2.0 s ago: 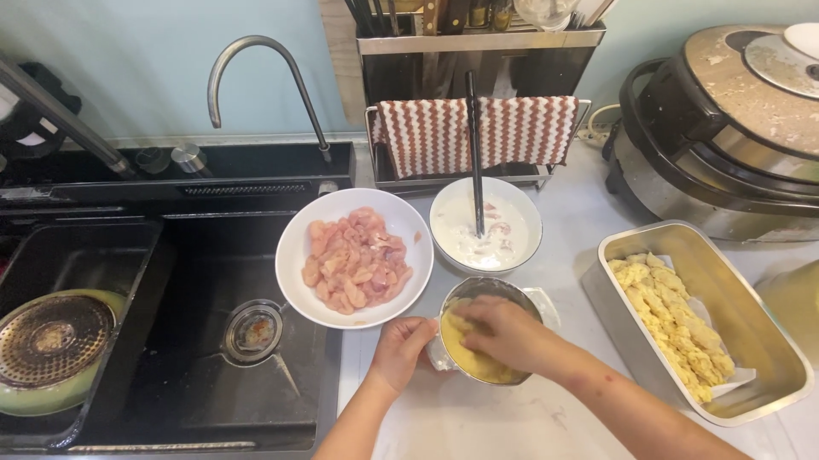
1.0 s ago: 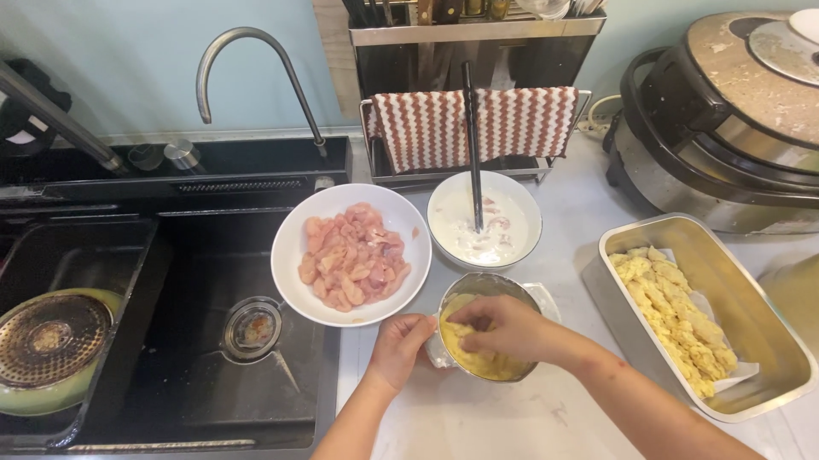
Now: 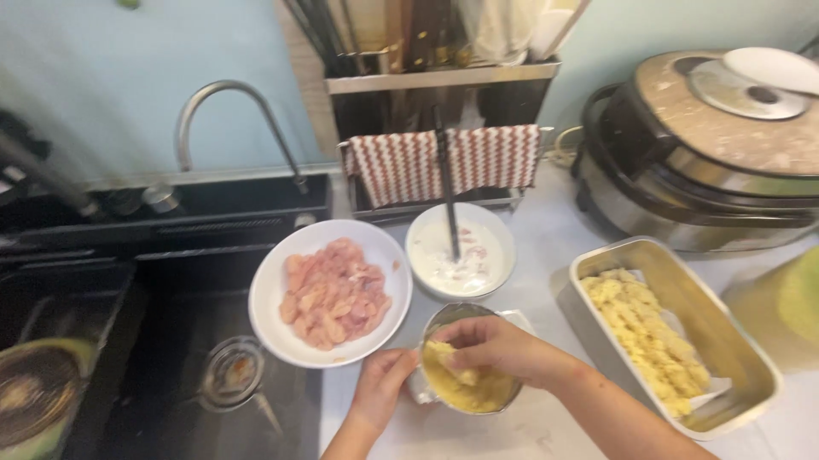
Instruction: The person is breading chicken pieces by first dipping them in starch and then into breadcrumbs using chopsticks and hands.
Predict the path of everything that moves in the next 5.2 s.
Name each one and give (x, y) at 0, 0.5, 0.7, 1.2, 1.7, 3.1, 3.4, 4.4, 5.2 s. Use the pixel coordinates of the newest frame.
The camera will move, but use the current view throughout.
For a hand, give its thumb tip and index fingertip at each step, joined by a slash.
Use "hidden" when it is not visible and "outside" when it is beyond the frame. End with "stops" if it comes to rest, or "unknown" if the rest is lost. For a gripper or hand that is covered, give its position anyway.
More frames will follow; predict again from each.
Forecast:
pair of black chopsticks: (447, 185) (447, 185) (447, 185) (447, 185) (471, 188) (566, 209) (542, 230) (560, 227) (624, 196)
chicken strip: (450, 360) (539, 316) (648, 318) hidden hidden hidden hidden hidden hidden
left hand: (412, 356)/(421, 374) (397, 358)/(409, 359) (398, 359)/(410, 360) (406, 355)/(419, 363) (413, 355)/(423, 369) (414, 355)/(421, 377) stops
right hand: (452, 363)/(438, 350) (534, 321)/(512, 302) (643, 312)/(623, 302) (613, 249)/(603, 249) (449, 177)/(464, 200) (591, 174)/(565, 203) (556, 196)/(534, 225) (576, 191)/(551, 223) (648, 160)/(614, 189)

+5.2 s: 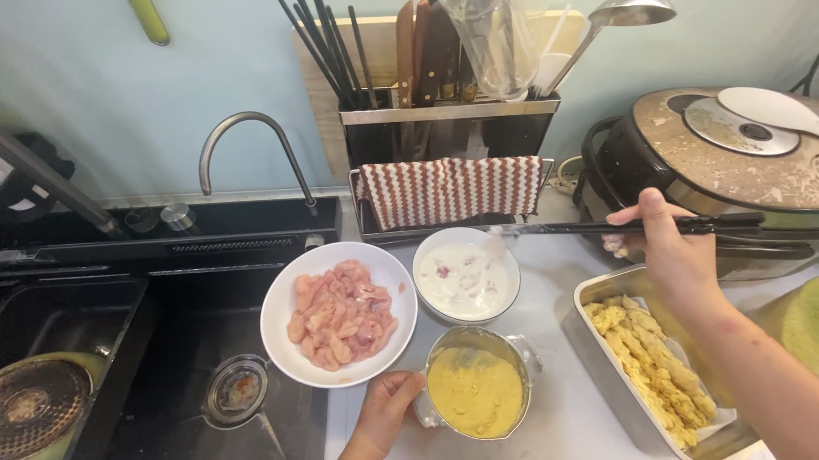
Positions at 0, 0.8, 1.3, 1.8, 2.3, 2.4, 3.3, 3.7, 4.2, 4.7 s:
pair of black chopsticks: (627, 227) (662, 229) (665, 230) (660, 234) (653, 268) (658, 295) (465, 207) (452, 207) stops
chicken strip: (495, 244) (504, 247) (504, 251) (513, 255) (470, 307) (481, 342) (459, 381) (459, 381) hidden hidden
right hand: (650, 194)/(618, 220) (672, 195)/(635, 220) (674, 195)/(639, 222) (672, 199)/(639, 228) (686, 225)/(648, 264) (657, 261)/(629, 294) (441, 186)/(457, 221) (460, 375)/(475, 403) (462, 382)/(457, 352) (462, 401)/(445, 363)

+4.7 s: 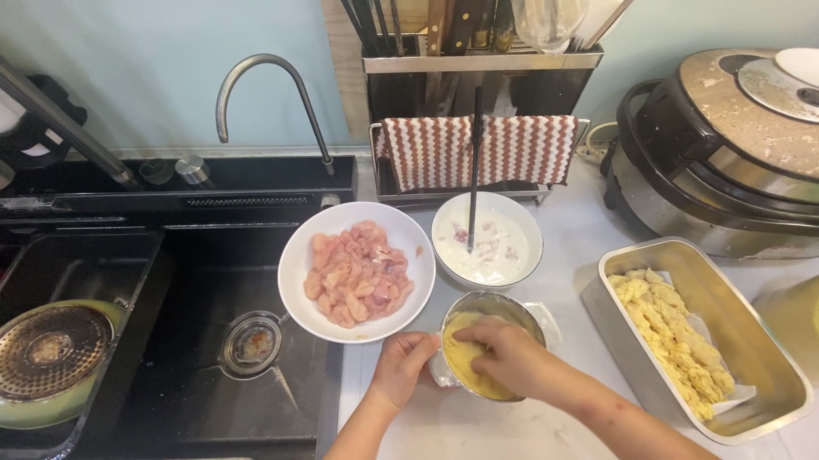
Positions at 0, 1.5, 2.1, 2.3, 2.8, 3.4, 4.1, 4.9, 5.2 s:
right hand: (476, 366)/(460, 329) (473, 359)/(460, 332) (473, 357)/(460, 328) (471, 360)/(458, 328) (478, 359)/(462, 331) (478, 354)/(461, 326) (470, 363)/(464, 345) (699, 326)/(690, 308) (584, 187)/(572, 193)

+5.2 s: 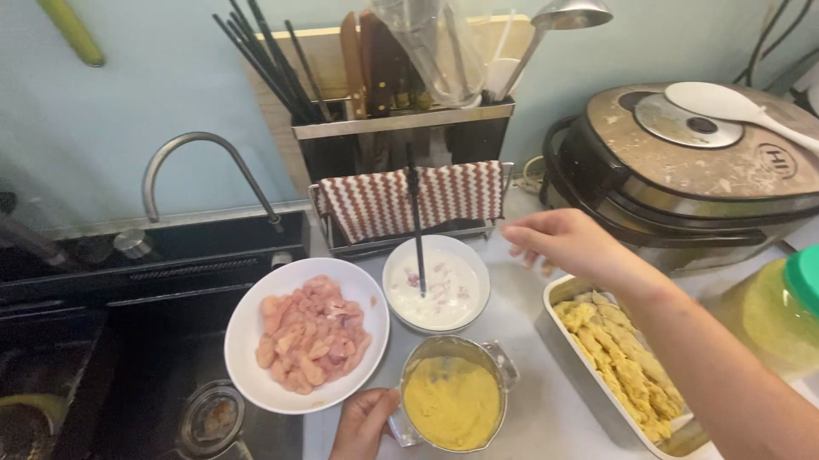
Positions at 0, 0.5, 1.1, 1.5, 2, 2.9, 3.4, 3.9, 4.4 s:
pair of black chopsticks: (416, 218) (463, 223) (485, 239) (516, 254) (541, 247) (525, 252) (514, 287) (494, 267) (549, 242)
right hand: (511, 233)/(505, 236) (437, 205)/(445, 236) (472, 216)/(463, 242) (525, 221)/(502, 249) (554, 214)/(530, 242) (542, 220)/(515, 245) (486, 300)/(478, 285) (479, 260)/(472, 274) (577, 209)/(545, 238)

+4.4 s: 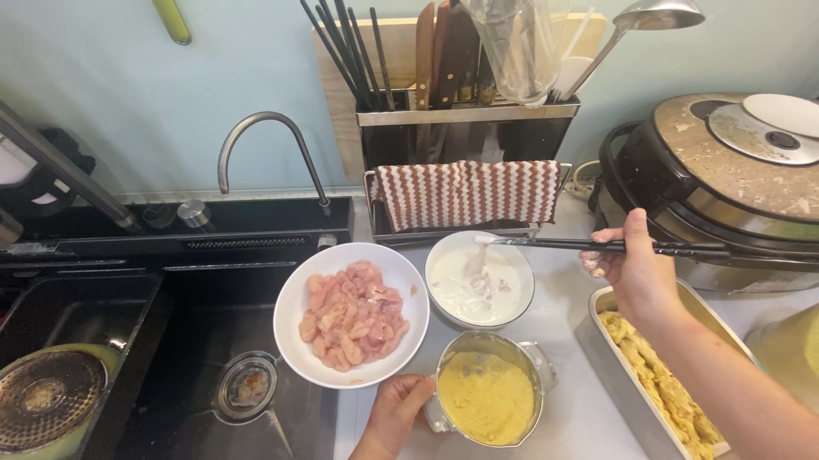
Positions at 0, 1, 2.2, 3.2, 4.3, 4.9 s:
pair of black chopsticks: (605, 245) (553, 262) (677, 254) (572, 347) (466, 211) (466, 211)
chicken strip: (477, 259) (466, 274) (510, 252) (467, 389) hidden hidden
right hand: (641, 213)/(602, 240) (558, 239)/(539, 256) (687, 217)/(639, 248) (541, 360)/(536, 360) (475, 401)/(463, 386) (471, 410)/(451, 375)

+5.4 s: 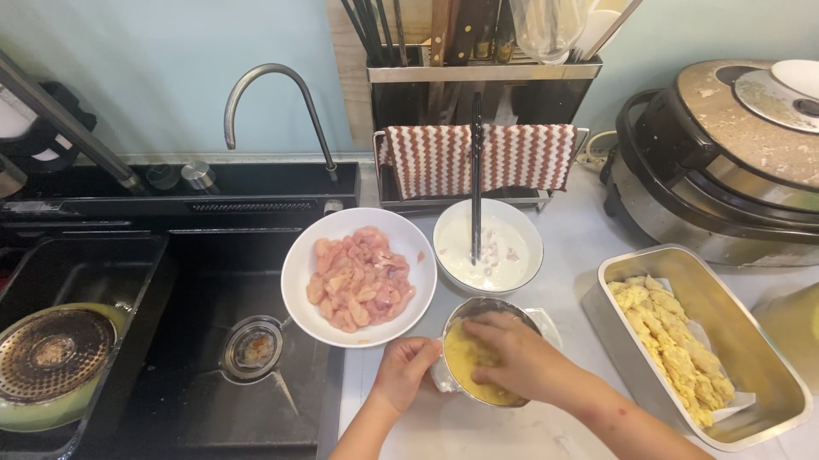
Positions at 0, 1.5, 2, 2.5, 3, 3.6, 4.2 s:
chicken strip: hidden (469, 352) (469, 355) (469, 357) (469, 347) (480, 363) (563, 301)
right hand: (478, 376)/(466, 325) (470, 373)/(454, 343) (470, 368)/(458, 337) (474, 372)/(462, 346) (471, 364)/(461, 336) (475, 361)/(460, 351) (561, 312)/(539, 295)

